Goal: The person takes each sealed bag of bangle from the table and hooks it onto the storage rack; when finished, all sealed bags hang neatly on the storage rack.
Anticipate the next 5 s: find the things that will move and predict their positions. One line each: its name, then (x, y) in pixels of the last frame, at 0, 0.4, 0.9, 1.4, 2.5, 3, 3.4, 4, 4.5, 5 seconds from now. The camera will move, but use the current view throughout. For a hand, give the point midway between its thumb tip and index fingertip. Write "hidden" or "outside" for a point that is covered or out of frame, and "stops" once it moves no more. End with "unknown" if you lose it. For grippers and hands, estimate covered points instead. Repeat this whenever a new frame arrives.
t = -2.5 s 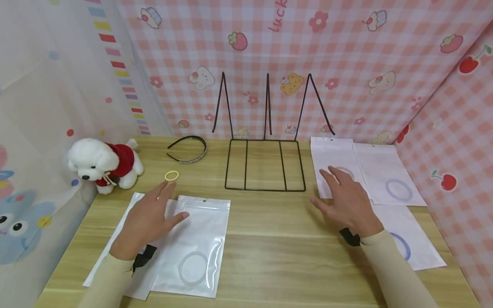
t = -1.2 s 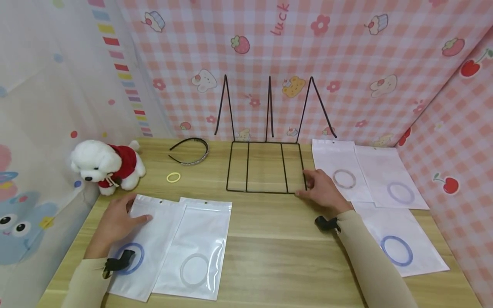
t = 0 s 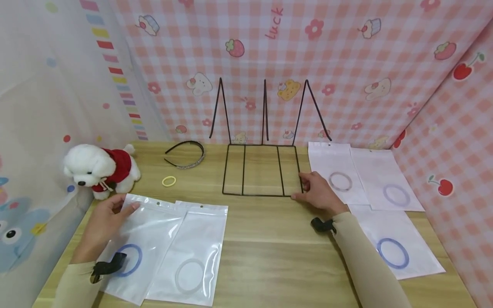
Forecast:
sealed bag with blue bangle: (139, 246) (143, 247) (164, 237) (183, 195) (214, 171) (215, 151) (219, 132) (226, 129) (222, 126) (222, 126)
left hand: (143, 199) (142, 200) (149, 193) (162, 174) (192, 138) (196, 124) (200, 106) (197, 111) (186, 140) (188, 184)

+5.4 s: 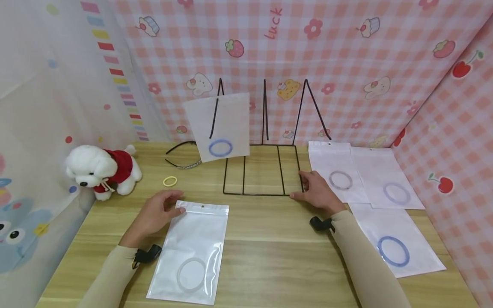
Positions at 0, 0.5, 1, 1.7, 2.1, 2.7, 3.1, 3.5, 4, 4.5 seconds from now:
sealed bag with white bangle: (192, 252) (191, 251) (191, 245) (199, 228) (208, 210) (218, 180) (215, 168) (214, 164) (217, 152) (219, 140)
left hand: (187, 200) (188, 205) (185, 201) (181, 187) (185, 176) (192, 152) (189, 140) (189, 135) (194, 127) (195, 120)

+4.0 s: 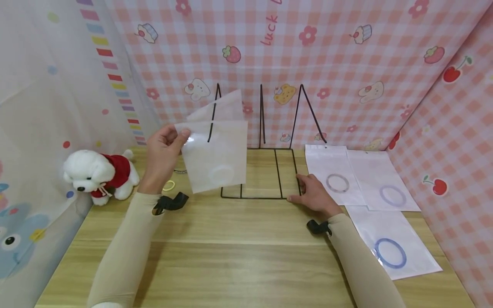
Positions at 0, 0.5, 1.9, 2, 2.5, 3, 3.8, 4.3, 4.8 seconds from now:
sealed bag with white bangle: (215, 156) (216, 144) stops
left hand: (191, 130) (193, 124) (175, 131) (178, 138) (210, 174) (225, 185) stops
right hand: (289, 185) (289, 185) (288, 184) (289, 184) (289, 184) (289, 184) (289, 184) (296, 182) (330, 164)

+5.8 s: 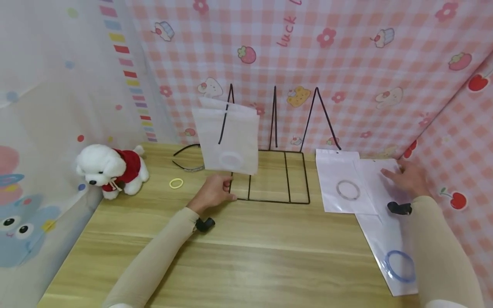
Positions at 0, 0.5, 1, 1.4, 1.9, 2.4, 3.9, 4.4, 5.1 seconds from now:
sealed bag with lilac bangle: (384, 188) (381, 194) (384, 197) (384, 196) (383, 198) (373, 197) (293, 192) (276, 178) (272, 162)
right hand: (382, 165) (375, 166) (379, 168) (385, 161) (387, 160) (385, 164) (321, 171) (302, 158) (295, 141)

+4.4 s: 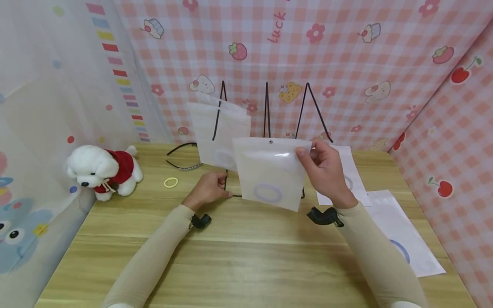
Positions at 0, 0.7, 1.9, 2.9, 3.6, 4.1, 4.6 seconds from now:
sealed bag with lilac bangle: (270, 173) (267, 157) (267, 139) (272, 132) stops
sealed bag with grey-brown bangle: (347, 174) (347, 174) (347, 174) (347, 174) (333, 173) (334, 173) (340, 170)
right hand: (295, 153) (288, 137) (286, 118) (323, 137) (336, 153) (336, 154) (345, 145)

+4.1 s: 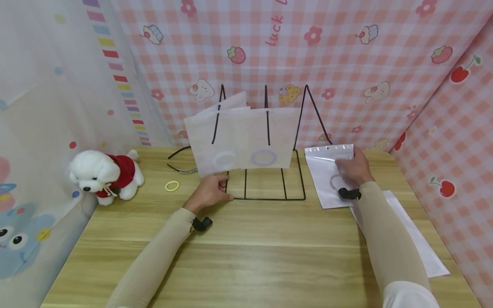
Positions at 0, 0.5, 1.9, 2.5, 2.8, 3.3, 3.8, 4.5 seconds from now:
sealed bag with grey-brown bangle: (332, 175) (337, 171) (331, 179) (302, 187) (287, 179) (270, 176) (268, 167) (265, 148)
right hand: (336, 155) (346, 146) (351, 157) (325, 160) (310, 158) (293, 152) (289, 142) (285, 127)

